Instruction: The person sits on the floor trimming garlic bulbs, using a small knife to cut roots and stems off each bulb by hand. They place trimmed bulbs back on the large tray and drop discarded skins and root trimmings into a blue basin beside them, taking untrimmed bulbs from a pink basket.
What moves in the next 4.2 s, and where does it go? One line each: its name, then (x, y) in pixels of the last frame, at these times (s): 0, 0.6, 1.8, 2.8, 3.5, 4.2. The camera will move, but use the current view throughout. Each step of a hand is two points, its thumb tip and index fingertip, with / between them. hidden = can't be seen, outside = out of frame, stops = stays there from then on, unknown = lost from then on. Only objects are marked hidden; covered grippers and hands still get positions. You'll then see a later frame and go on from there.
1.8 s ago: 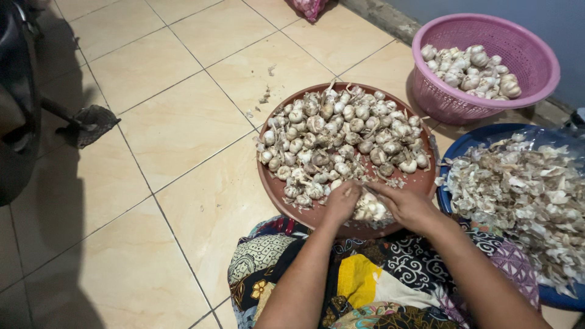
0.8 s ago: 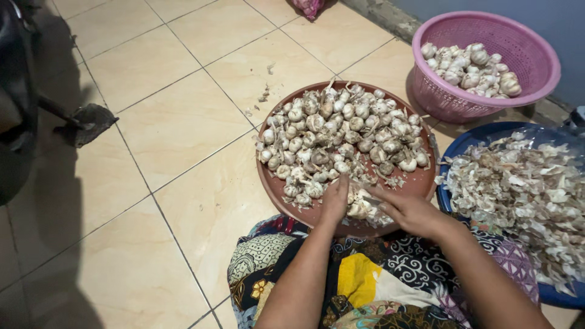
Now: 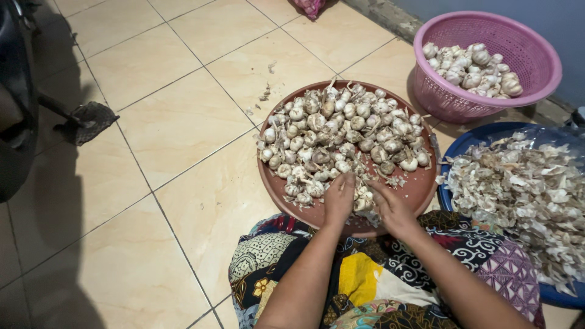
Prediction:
large garlic bulb: (363, 198) (372, 197) (361, 198) (352, 195) (358, 191) (361, 195)
small green-handled knife: (396, 208) (408, 212) (380, 199) (369, 200) (376, 202) (382, 203)
left hand: (352, 174)/(350, 174) (362, 186)/(359, 184) (348, 178)/(353, 183) (343, 178)/(357, 186) (347, 178)/(335, 182) (374, 201)/(352, 184)
right hand: (374, 195)/(367, 182) (386, 185)/(385, 178) (365, 182)/(361, 176) (352, 197)/(354, 187) (355, 201)/(362, 183) (366, 183)/(364, 178)

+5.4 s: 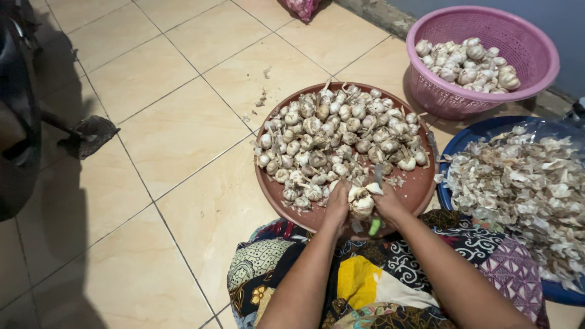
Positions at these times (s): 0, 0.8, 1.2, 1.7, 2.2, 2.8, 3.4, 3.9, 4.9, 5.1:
large garlic bulb: (361, 202) (355, 203) (355, 202) (356, 188) (357, 192) (363, 202) (360, 201) (363, 204) (360, 189) (359, 187)
small green-handled knife: (377, 203) (372, 197) (384, 201) (383, 199) (380, 193) (378, 197) (377, 200) (379, 199) (394, 196) (401, 197)
left hand: (347, 185)/(353, 184) (342, 179)/(348, 180) (339, 179)/(345, 178) (345, 179)/(345, 179) (338, 179)/(347, 175) (360, 184)/(362, 180) (342, 180)/(351, 180) (361, 194)/(352, 179) (373, 202)/(352, 180) (372, 202)/(351, 173)
right hand: (363, 187)/(358, 181) (362, 201)/(361, 182) (371, 194)/(362, 191) (360, 196)/(374, 174) (368, 178)/(365, 177) (368, 184)/(367, 191) (362, 181)/(356, 188) (365, 178)/(362, 183) (379, 174)/(381, 180) (377, 177)/(379, 174)

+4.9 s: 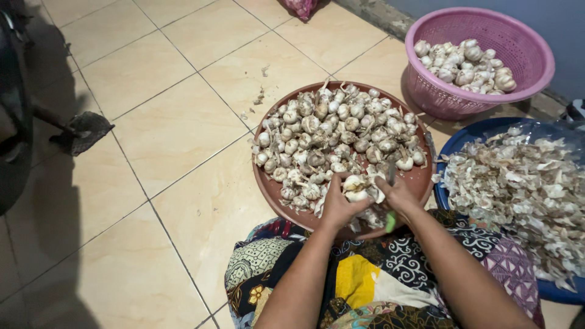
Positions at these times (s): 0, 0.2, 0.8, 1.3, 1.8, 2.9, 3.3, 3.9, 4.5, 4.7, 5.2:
large garlic bulb: (357, 188) (357, 187) (359, 192) (358, 192) (357, 193) (358, 182) (357, 183) (351, 181) (353, 184) (351, 187) (344, 184)
small green-handled knife: (390, 196) (398, 197) (391, 193) (385, 189) hidden (382, 192) (381, 193) (371, 191) (371, 196) (366, 200) hidden
left hand: (370, 202)/(349, 179) (369, 201)/(349, 172) (368, 212)/(351, 179) (369, 207)/(355, 178) (367, 208)/(354, 177) (365, 202)/(353, 170) (363, 205)/(353, 169) (364, 199)/(342, 169) (357, 206)/(350, 169) (355, 210)/(348, 172) (357, 196)/(335, 176)
right hand: (376, 173)/(378, 180) (375, 176)/(377, 173) (365, 186)/(365, 181) (373, 175)/(370, 173) (367, 189)/(366, 184) (383, 199)/(374, 183) (381, 202)/(373, 183) (367, 197)/(367, 179) (375, 202)/(371, 194) (366, 205)/(365, 202) (362, 202)/(358, 189)

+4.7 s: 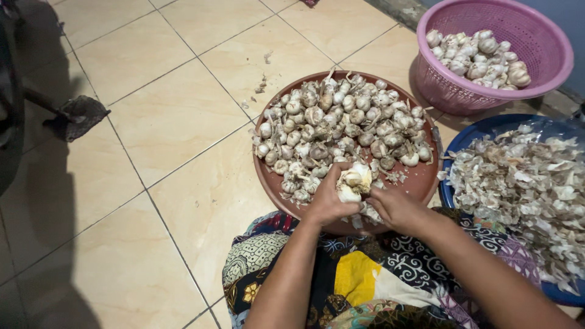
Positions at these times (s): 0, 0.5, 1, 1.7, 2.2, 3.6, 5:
large garlic bulb: (354, 182) (345, 178) (351, 183) (346, 192) (349, 190) (357, 196) (351, 191)
small green-handled knife: (368, 196) hidden hidden hidden hidden (387, 192) (369, 205)
left hand: (357, 205)/(351, 167) (359, 191)/(337, 170) (352, 186)/(342, 171) (334, 179)/(339, 178) (333, 180)/(338, 179) (347, 179)/(355, 178) (349, 179)/(342, 178)
right hand: (368, 201)/(367, 197) (363, 197)/(360, 184) (364, 199)/(363, 193) (359, 198)/(359, 192) (366, 185)/(365, 174) (380, 169)/(380, 174) (367, 198)/(366, 188)

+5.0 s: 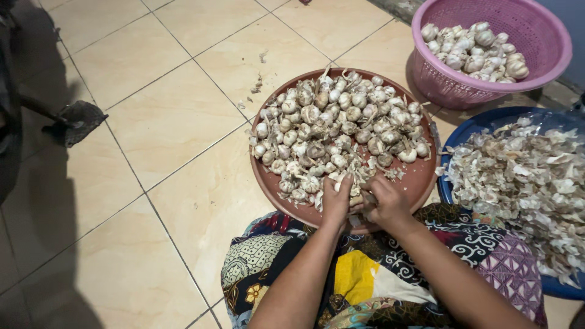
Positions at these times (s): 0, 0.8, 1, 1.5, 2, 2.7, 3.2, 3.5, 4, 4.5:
large garlic bulb: (350, 189) (344, 183) (343, 183) (351, 180) (357, 177) (359, 183) (366, 195) (363, 193) (361, 203) (360, 194)
small green-handled knife: (367, 203) (364, 193) (364, 190) (379, 187) (390, 215) (393, 181) (391, 194) (395, 181) (375, 184) (383, 186)
left hand: (348, 177)/(341, 176) (335, 170)/(336, 170) (342, 173)/(337, 173) (354, 178)/(344, 173) (355, 178)/(347, 170) (364, 187)/(353, 178) (364, 180)/(367, 174) (358, 184)/(358, 181) (349, 177)/(348, 181) (355, 181)/(358, 180)
right hand: (365, 196)/(364, 186) (364, 197)/(359, 170) (367, 194)/(357, 173) (371, 187)/(365, 164) (382, 180)/(371, 166) (379, 178)/(381, 174) (385, 173)/(382, 172) (378, 171)/(383, 166) (358, 183)/(359, 181) (370, 171)/(369, 168)

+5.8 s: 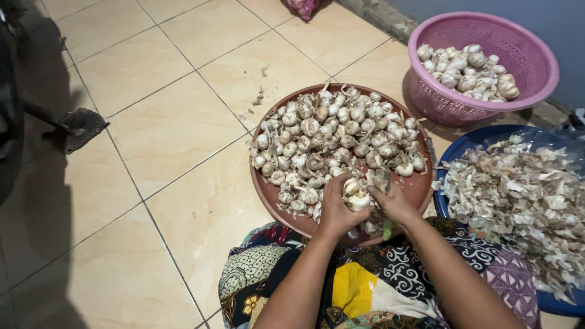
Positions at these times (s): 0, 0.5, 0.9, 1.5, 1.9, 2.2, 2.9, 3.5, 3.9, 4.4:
small green-handled knife: (388, 203) (393, 192) (366, 210) (382, 207) (387, 200) (395, 202) (394, 201) (403, 198) (379, 195) (393, 204)
left hand: (366, 209)/(349, 176) (366, 207)/(340, 174) (361, 207)/(342, 174) (372, 206)/(344, 173) (378, 214)/(362, 180) (376, 215)/(351, 179) (367, 206)/(357, 175) (369, 206)/(353, 169) (362, 208)/(358, 173) (363, 209)/(360, 174)
right hand: (367, 189)/(367, 188) (367, 194)/(374, 179) (358, 207)/(363, 198) (379, 187)/(376, 187) (379, 183)/(378, 184) (383, 183)/(392, 173) (372, 195)/(372, 187) (381, 187)/(380, 182) (368, 200)/(369, 196) (367, 202)/(371, 195)

